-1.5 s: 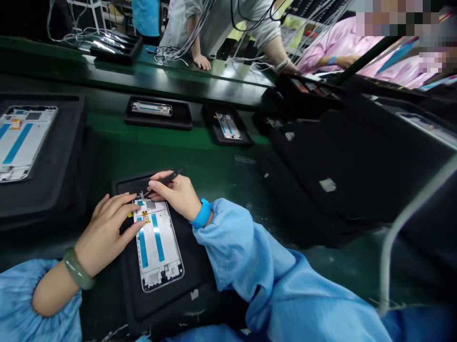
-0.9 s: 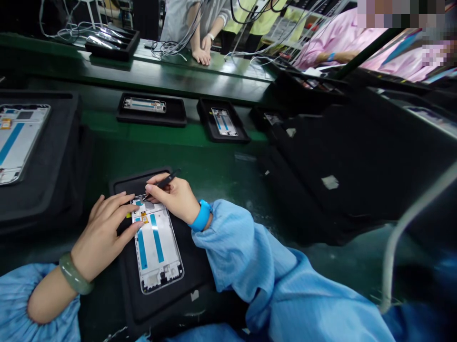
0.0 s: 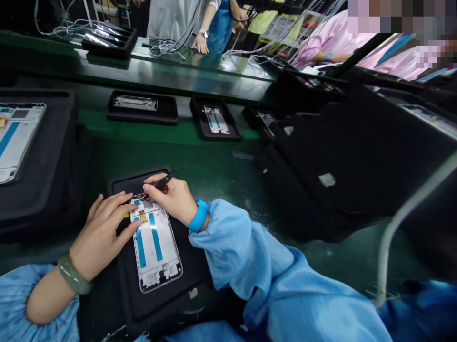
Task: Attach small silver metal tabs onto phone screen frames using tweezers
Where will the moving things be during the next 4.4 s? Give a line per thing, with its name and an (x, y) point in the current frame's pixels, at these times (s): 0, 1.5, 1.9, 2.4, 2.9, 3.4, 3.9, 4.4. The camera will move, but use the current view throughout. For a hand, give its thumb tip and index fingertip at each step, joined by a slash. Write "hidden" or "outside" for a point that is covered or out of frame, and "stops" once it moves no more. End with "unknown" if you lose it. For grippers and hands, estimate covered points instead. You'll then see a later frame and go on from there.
black tweezers: (159, 184) (162, 167) (162, 172) (156, 176) (154, 179) (155, 180) (154, 180) (151, 182)
left hand: (138, 222)/(138, 208) (144, 218)/(144, 202) stops
right hand: (145, 186)/(144, 183) (147, 167)/(150, 168) (145, 177)/(146, 173) (143, 183)/(142, 179) (141, 186)/(139, 184) (140, 186)/(140, 183) (139, 188)/(138, 185) (137, 188)/(137, 185)

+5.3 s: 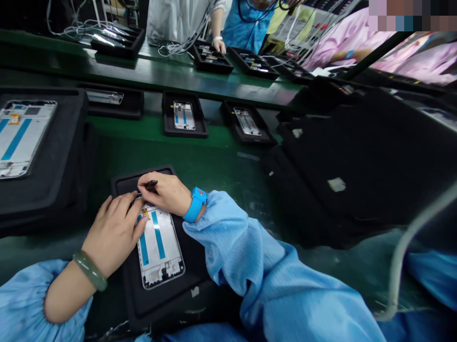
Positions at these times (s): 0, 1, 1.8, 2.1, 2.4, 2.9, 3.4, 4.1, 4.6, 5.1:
black tweezers: (149, 186) (185, 157) (210, 121) (208, 117) (202, 132) (217, 137) (215, 203) (205, 205) (202, 238) (204, 230)
black tray with phone frame: (159, 243) (159, 243) (166, 250) (170, 255) stops
black tray with phone frame: (184, 116) (185, 102) (176, 117) stops
sheet of silver metal tabs: hidden hidden hidden hidden hidden hidden (153, 201) (157, 189) (163, 189) (164, 191)
left hand: (146, 218)/(145, 199) (164, 111)/(155, 110) unknown
right hand: (142, 186)/(140, 184) (183, 164)/(181, 159) (209, 128)/(214, 129) (207, 122)/(212, 121) (198, 130)/(202, 135) (203, 131)/(199, 144) (186, 217)/(177, 192) (180, 216)/(173, 205) (176, 231)/(170, 227) (175, 226)/(175, 228)

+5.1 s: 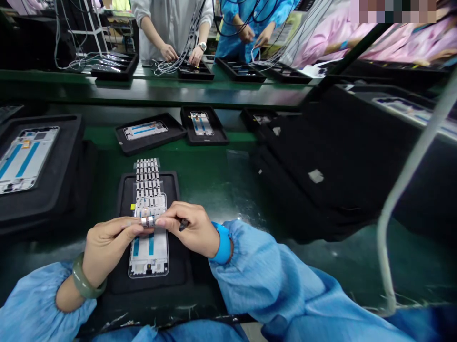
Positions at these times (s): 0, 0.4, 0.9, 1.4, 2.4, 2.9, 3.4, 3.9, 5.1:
black tweezers: (184, 225) (222, 219) (271, 212) (246, 171) (226, 168) (225, 168) (186, 169) (161, 184) (168, 179)
sheet of silver metal tabs: (149, 193) (182, 267) (235, 247) (240, 247) (200, 189) stops
left hand: (140, 227)/(144, 226) (146, 261)/(153, 272) (182, 175)/(182, 163) (220, 240)/(219, 218) (225, 218)/(219, 197) (203, 186)/(200, 191) (148, 220)/(144, 194) (145, 226)/(140, 208) (109, 176)/(90, 170)
right hand: (157, 222)/(159, 225) (172, 219)/(156, 202) (237, 217)/(241, 231) (232, 162)/(231, 174) (214, 167)/(217, 168) (210, 165)/(208, 161) (167, 170)/(169, 169) (146, 185)/(149, 185) (151, 181)/(153, 182)

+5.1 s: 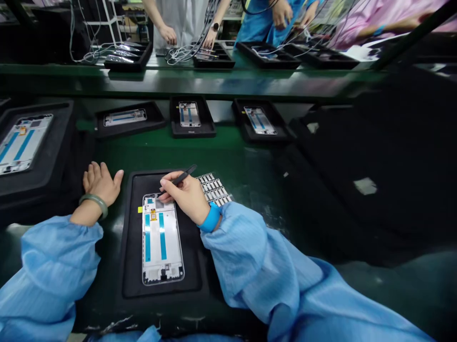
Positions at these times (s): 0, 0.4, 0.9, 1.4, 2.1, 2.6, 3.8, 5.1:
black tweezers: (179, 180) (177, 179) (179, 178) (174, 182) (171, 185) (170, 185) (170, 181) (165, 180)
stack of black trays with phone frame: (25, 146) (21, 149) (16, 165) (73, 137) stops
left hand: (119, 172)/(101, 165) (115, 136)/(106, 128) (125, 147)/(118, 142) (146, 218)/(149, 204) (147, 218)/(151, 205) (149, 215)/(158, 202) (152, 216)/(155, 199) (151, 216)/(156, 198)
right hand: (160, 181)/(163, 181) (160, 179)/(162, 181) (162, 177)/(163, 179) (157, 182)/(158, 183) (156, 184)/(158, 183) (154, 186)/(157, 183) (157, 186)/(154, 176) (155, 184)/(149, 178)

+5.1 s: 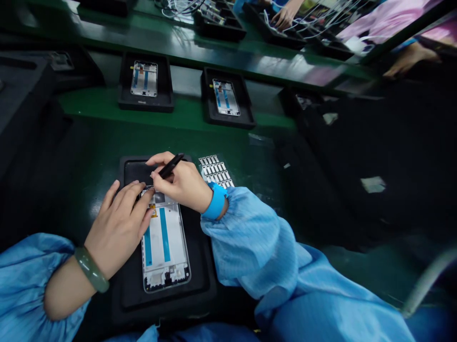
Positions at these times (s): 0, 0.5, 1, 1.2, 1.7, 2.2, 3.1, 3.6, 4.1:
black tweezers: (167, 169) (177, 169) (171, 173) (171, 173) (170, 171) (169, 177) (192, 156) hidden hidden
black tray with phone frame: (145, 80) (145, 80) (145, 80) (145, 80) (145, 80) (145, 80) (145, 80) (112, 71) (121, 2)
left hand: (149, 211)/(153, 189) (150, 217)/(154, 193) (149, 216)/(154, 194) (149, 216)/(155, 194) (150, 216)/(155, 194) (151, 216)/(154, 193) (154, 210)/(152, 191) (126, 101)/(126, 98) (139, 79)/(140, 67)
right hand: (154, 174)/(147, 165) (157, 175)/(154, 168) (152, 178)/(152, 172) (152, 179)/(150, 173) (152, 178)/(150, 171) (155, 179)/(150, 172) (170, 163)/(167, 161) (178, 154)/(170, 151) unknown

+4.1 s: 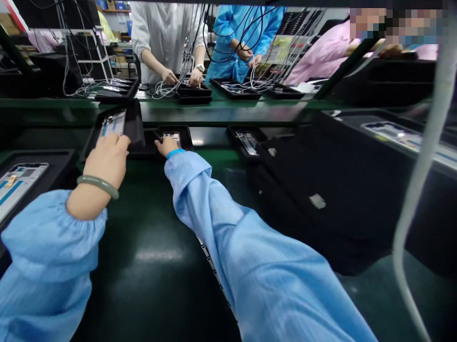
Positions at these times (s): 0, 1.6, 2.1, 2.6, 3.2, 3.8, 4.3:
black tweezers: hidden (206, 192) (207, 185) (198, 182) (193, 184) (197, 183) (185, 190)
black tray with phone frame: (114, 127) hidden (150, 262) stops

